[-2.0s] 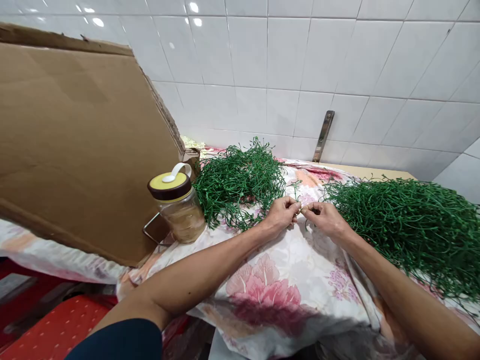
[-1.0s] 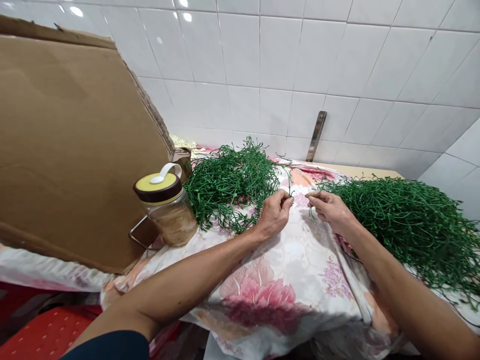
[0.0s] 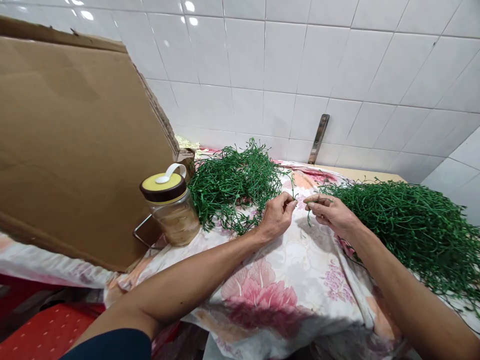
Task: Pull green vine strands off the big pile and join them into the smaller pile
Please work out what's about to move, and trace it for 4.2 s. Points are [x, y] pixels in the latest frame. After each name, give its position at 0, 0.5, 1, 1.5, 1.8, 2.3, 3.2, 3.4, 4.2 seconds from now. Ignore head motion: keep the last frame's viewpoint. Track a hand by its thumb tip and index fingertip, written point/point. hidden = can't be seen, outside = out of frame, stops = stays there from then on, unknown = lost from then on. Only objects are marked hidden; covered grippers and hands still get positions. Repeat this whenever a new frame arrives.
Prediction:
green vine strand: [292, 186] [292, 186] [302, 188] [299, 195] [299, 196] [299, 195] [386, 132] [455, 111] hidden
green vine strand: [309, 216] [315, 208] [324, 193] hidden hidden hidden hidden hidden hidden
left hand: [296, 203]/[293, 209] [296, 203]/[292, 209] [301, 211]/[299, 217] [299, 222]/[301, 226] [299, 222]/[302, 226] [299, 222]/[303, 226] [302, 223]/[302, 227] [302, 223]/[302, 227] [319, 265]/[318, 265]
right hand: [309, 206]/[306, 203] [315, 200]/[310, 199] [338, 189]/[330, 186] [302, 208]/[302, 215] [302, 208]/[303, 216] [302, 208]/[304, 216] [391, 152]/[374, 157] [391, 154]/[382, 155] [292, 215]/[287, 211]

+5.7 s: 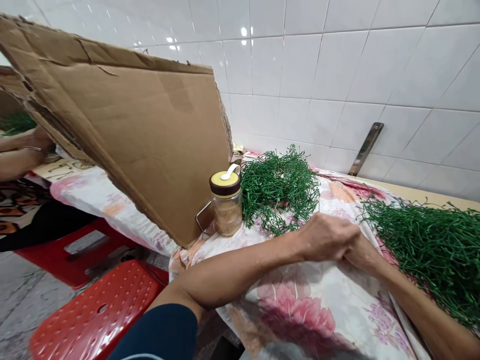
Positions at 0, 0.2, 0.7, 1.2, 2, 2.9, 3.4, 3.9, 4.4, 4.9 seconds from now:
small tangled bunch of green vines: hidden hidden hidden hidden [342, 224] [378, 219] [374, 223] [367, 221] [366, 212] [341, 223]
left hand: [350, 241]/[350, 241] [319, 215]/[320, 206] [311, 207]/[309, 202] [302, 196]/[300, 194] [347, 216]/[352, 210] [299, 199]/[302, 197] [351, 241]/[362, 212] [344, 204]/[343, 208] [329, 209]/[330, 210] [348, 220]/[341, 210]
right hand: [327, 240]/[330, 245] [323, 235]/[323, 242] [324, 236]/[322, 241] [324, 236]/[322, 241] [342, 227]/[339, 213] [387, 204]/[386, 203] [382, 202]/[369, 206] [369, 206]/[371, 211] [391, 199]/[389, 203] [384, 206]/[383, 205]

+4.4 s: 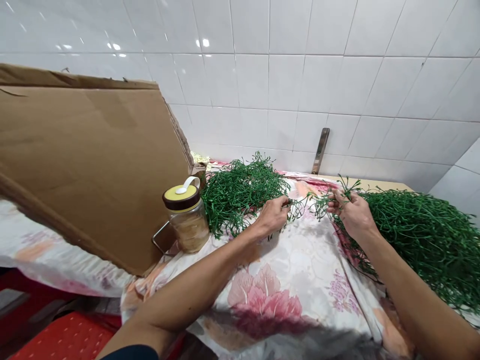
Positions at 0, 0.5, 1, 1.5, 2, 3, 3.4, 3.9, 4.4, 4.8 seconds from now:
small tangled bunch of green vines: [319, 205] [301, 218] [297, 220] [301, 211] [302, 216] [306, 210] [305, 216] [301, 224] [299, 227] [291, 229]
left hand: [291, 207]/[292, 208] [305, 214]/[301, 207] [302, 206]/[296, 211] [301, 200]/[299, 209] [301, 222]/[313, 211] [297, 210]/[295, 212] [304, 218]/[304, 217] [306, 214]/[298, 223] [304, 213]/[298, 220] [303, 213]/[294, 219]
right hand: [333, 190]/[335, 194] [328, 197]/[330, 197] [320, 202]/[322, 198] [338, 188]/[337, 193] [334, 191]/[330, 189] [327, 192]/[327, 200] [319, 197]/[318, 207] [307, 212]/[308, 217] [306, 215]/[310, 222] [317, 211]/[320, 215]

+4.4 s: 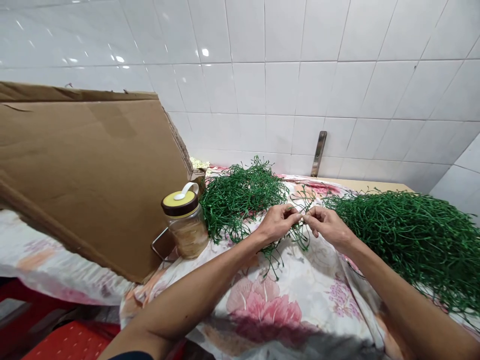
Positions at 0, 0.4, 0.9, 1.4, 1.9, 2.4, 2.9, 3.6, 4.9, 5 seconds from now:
small tangled bunch of green vines: [297, 231] [289, 233] [292, 228] [294, 229] [291, 231] [289, 232] [285, 229] [282, 232] stops
right hand: [304, 218]/[308, 225] [316, 214]/[319, 218] [319, 204]/[321, 211] [315, 209]/[314, 211] [304, 220]/[301, 218] [306, 222]/[309, 226] [310, 219]/[309, 219] [302, 227]/[300, 223] [305, 224]/[308, 227] [312, 217]/[314, 220]

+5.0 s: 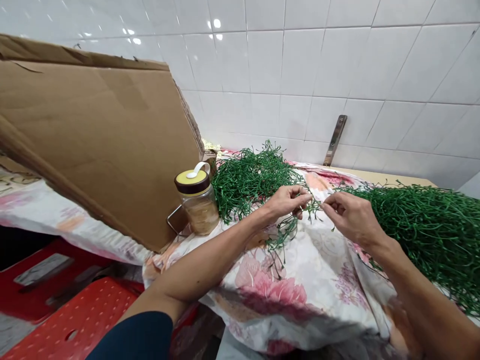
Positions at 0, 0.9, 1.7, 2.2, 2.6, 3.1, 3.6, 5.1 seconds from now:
small tangled bunch of green vines: [291, 222] [310, 232] [316, 210] [315, 213] [321, 205] [320, 228] [326, 221] [311, 214]
left hand: [315, 198]/[309, 203] [319, 215]/[320, 213] [315, 194]/[308, 201] [322, 210]/[314, 208] [307, 197]/[304, 191] [321, 214]/[322, 208] [321, 219]/[325, 215] [314, 197]/[307, 205]
right hand: [324, 206]/[326, 209] [333, 197]/[331, 194] [324, 207]/[325, 212] [329, 201]/[330, 205] [336, 201]/[337, 206] [322, 210]/[318, 213] [329, 211]/[327, 211] [318, 205]/[314, 207]

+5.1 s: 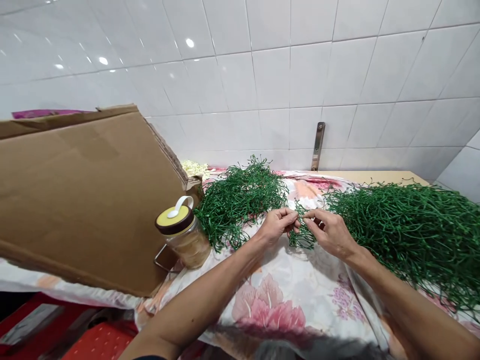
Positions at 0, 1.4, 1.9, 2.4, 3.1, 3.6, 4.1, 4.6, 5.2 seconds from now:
right hand: [306, 221]/[303, 222] [301, 224]/[299, 223] [304, 218]/[304, 220] [302, 218]/[301, 220] [315, 215]/[315, 218] [319, 204]/[319, 205] [302, 224]/[305, 232] [305, 226]/[305, 232] [348, 201]/[346, 203]

